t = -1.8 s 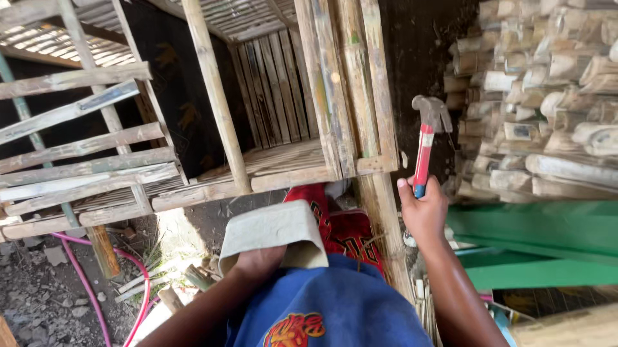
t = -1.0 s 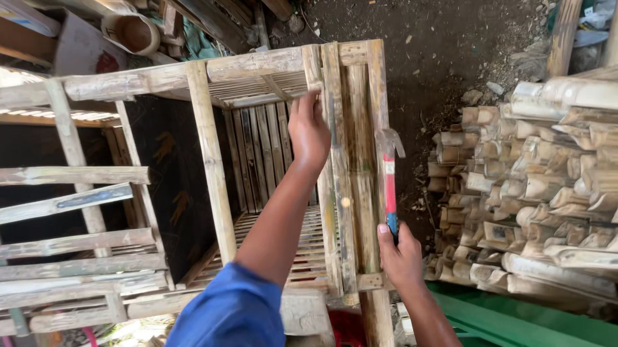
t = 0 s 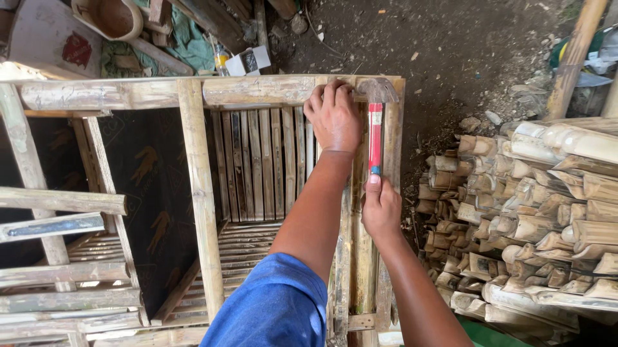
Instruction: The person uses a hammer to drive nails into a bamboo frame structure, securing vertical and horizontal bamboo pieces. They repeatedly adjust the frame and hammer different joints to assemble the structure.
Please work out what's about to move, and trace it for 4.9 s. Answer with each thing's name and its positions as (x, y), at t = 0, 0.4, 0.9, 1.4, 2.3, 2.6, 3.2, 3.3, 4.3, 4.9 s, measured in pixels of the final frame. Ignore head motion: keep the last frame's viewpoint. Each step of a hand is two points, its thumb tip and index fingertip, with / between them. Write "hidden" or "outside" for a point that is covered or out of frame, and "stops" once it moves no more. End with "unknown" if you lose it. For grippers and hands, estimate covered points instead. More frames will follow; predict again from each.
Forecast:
claw hammer with red handle: (376, 127) (396, 141) (415, 176) (377, 134) outside outside outside outside outside outside
left hand: (349, 95)/(348, 87) (354, 140)/(338, 116) (352, 137)/(339, 117) (354, 141)/(342, 123) outside outside outside outside (346, 302)/(317, 275) (344, 299)/(326, 286)
right hand: (374, 178)/(368, 186) (388, 198)/(374, 202) (394, 208)/(376, 187) (375, 177)/(370, 186) outside outside outside outside outside outside

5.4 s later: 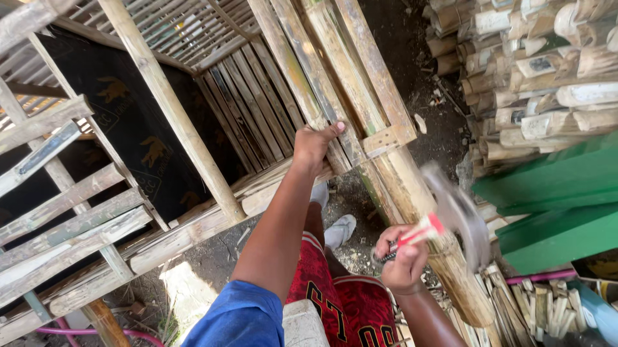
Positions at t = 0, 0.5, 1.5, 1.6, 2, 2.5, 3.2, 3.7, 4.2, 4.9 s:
claw hammer with red handle: (425, 229) (384, 179) (114, 206) (98, 210) (39, 205) (12, 215) (19, 187) hidden hidden hidden
pale blue-white bamboo slat: (58, 246) (58, 246) (58, 246) (58, 246) (64, 258) (25, 261) (19, 252) hidden hidden hidden
left hand: (343, 125)/(329, 133) (338, 123)/(333, 126) (73, 226)/(64, 214) (83, 233)/(67, 220) (103, 272)/(91, 248) (93, 264)/(84, 242) (174, 260)/(180, 244) (324, 305)/(330, 292) outside (384, 310)/(383, 311)
right hand: (406, 237)/(387, 233) (384, 208)/(375, 223) (150, 223)/(165, 225) (132, 225)/(146, 217) (86, 219)/(90, 200) (82, 230)/(68, 210) (199, 239)/(201, 226) (335, 307)/(339, 297) outside/(404, 346) (390, 339)/outside

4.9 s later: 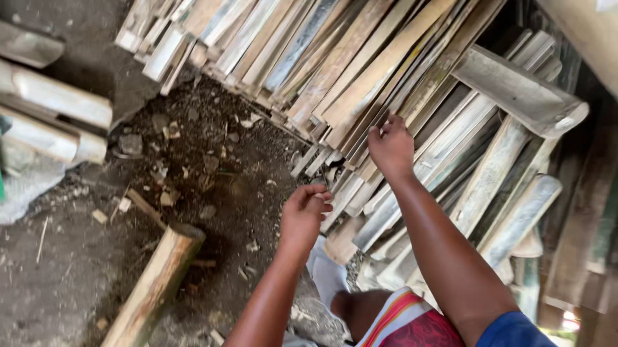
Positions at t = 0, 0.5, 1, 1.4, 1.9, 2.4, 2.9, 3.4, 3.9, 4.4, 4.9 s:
yellowish bamboo slat: hidden hidden hidden hidden hidden hidden hidden hidden hidden (351, 16) (354, 40)
left hand: (317, 201)/(323, 192) outside outside outside outside outside outside (248, 66)/(243, 37) (316, 111)/(298, 77) (316, 86)/(318, 88) (307, 99)/(321, 97)
right hand: (372, 131)/(390, 119) (368, 164)/(377, 141) outside outside (269, 330)/(259, 290) outside outside (297, 118)/(298, 75) (331, 122)/(344, 94) (353, 114)/(356, 96) (375, 100)/(360, 97)

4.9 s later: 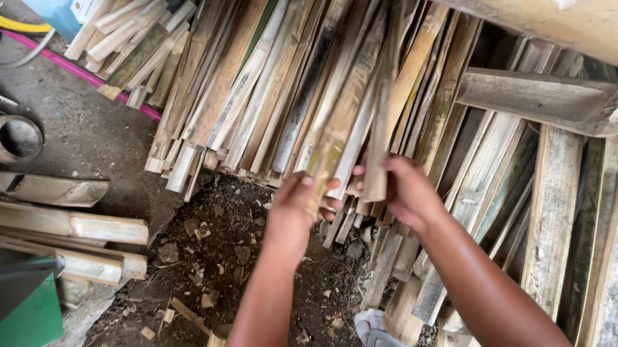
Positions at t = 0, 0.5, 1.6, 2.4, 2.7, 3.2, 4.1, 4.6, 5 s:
green mottled bamboo slat: hidden hidden hidden (277, 106) (346, 101) (347, 84) (360, 90) (353, 84) (356, 85)
yellowish bamboo slat: (346, 111) (362, 112) (401, 86) (401, 86) (401, 86) hidden hidden hidden hidden
pale gray bamboo slat: (383, 101) (417, 108) (357, 78) (342, 85) (342, 85) hidden hidden hidden hidden
left hand: (312, 181)/(326, 175) (341, 184)/(354, 185) (328, 162)/(334, 174) (267, 162)/(280, 162) (289, 169)/(288, 170) (235, 134)/(213, 114) (263, 135)/(216, 112) (277, 151)/(262, 119) (284, 139)/(265, 126)
right hand: (385, 160)/(370, 160) (408, 166)/(397, 165) (341, 149)/(349, 135) (325, 164)/(320, 158) (331, 146)/(330, 142) (338, 145)/(338, 152) (345, 149)/(345, 146) (341, 150)/(343, 153) (343, 151)/(347, 156)

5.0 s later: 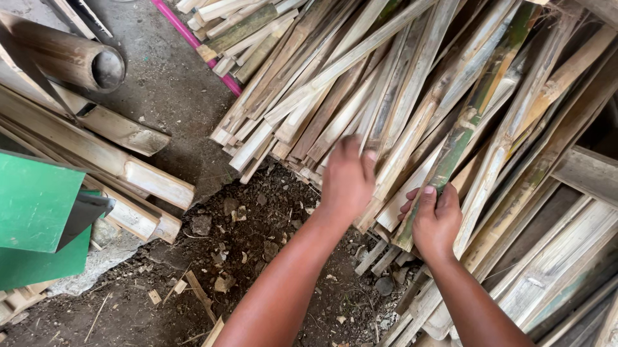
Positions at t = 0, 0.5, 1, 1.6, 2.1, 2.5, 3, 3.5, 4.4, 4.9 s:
green mottled bamboo slat: (465, 125) (467, 126) (449, 119) (457, 117) (473, 121) (434, 106) (429, 147) (406, 140) (369, 115) (369, 115)
green and orange bamboo slat: hidden hidden hidden hidden (367, 82) (316, 58) (405, 122) (399, 133) (374, 112) (336, 118)
flat tan bamboo slat: hidden (376, 104) (418, 138) (417, 139) (422, 139) (414, 115) hidden hidden hidden hidden
gray-brown bamboo slat: hidden hidden hidden hidden hidden hidden hidden hidden (464, 140) (443, 145)
left hand: (372, 155)/(354, 135) (341, 153)/(351, 161) (424, 223)/(418, 222) (294, 123)/(295, 105) (319, 150)/(328, 146) (287, 131)/(284, 136) (369, 215)/(376, 218) (372, 239)/(369, 228) (307, 214)/(301, 205) (315, 234)/(311, 226)
right hand: (426, 186)/(425, 191) (426, 185)/(423, 191) (432, 186)/(424, 180) (423, 191)/(424, 182) (423, 202)/(436, 194) (416, 146)/(408, 150) (429, 195)/(409, 195) (386, 206)/(379, 195) (438, 180)/(431, 167) (420, 201)/(416, 193)

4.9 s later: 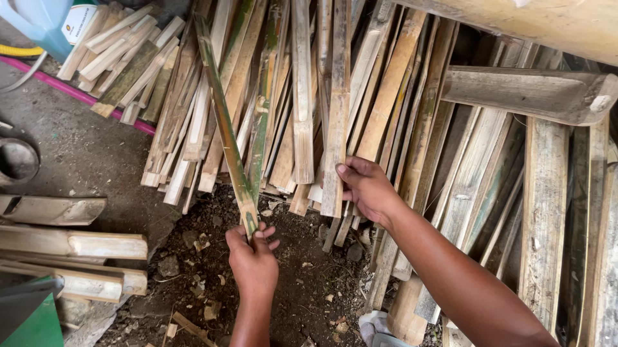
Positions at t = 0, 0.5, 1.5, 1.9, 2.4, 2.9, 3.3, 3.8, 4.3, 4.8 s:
green mottled bamboo slat: (263, 106) (263, 106) (255, 116) (273, 126) (333, 147) (293, 142) (289, 149) (239, 147) (264, 177) (170, 234)
green and orange bamboo slat: (223, 125) (199, 128) (231, 129) (243, 138) (298, 149) (255, 142) (256, 146) (204, 150) (229, 174) (164, 229)
orange-brown bamboo slat: hidden hidden hidden hidden hidden (402, 153) (402, 153) (402, 153) (398, 175) (338, 175)
gray-brown bamboo slat: (338, 111) (332, 120) (291, 106) (291, 106) hidden hidden hidden hidden hidden hidden
wide brown bamboo slat: hidden hidden (433, 113) (433, 113) (422, 126) (344, 105) hidden hidden hidden hidden
left hand: (258, 234)/(254, 228) (246, 236)/(233, 229) (269, 242)/(251, 225) (277, 279)/(256, 256) (313, 293)/(294, 259) (293, 295)/(269, 270) (290, 299)/(268, 272) (268, 304)/(246, 283) (280, 311)/(258, 289) outside
right hand: (339, 168)/(339, 161) (331, 175)/(337, 186) (312, 149)/(342, 113) (370, 129)/(439, 108) (400, 131)/(433, 123) (308, 129)/(335, 81) (322, 171)/(329, 141) (390, 195)/(397, 165) (398, 189)/(396, 178) (337, 207)/(332, 190)

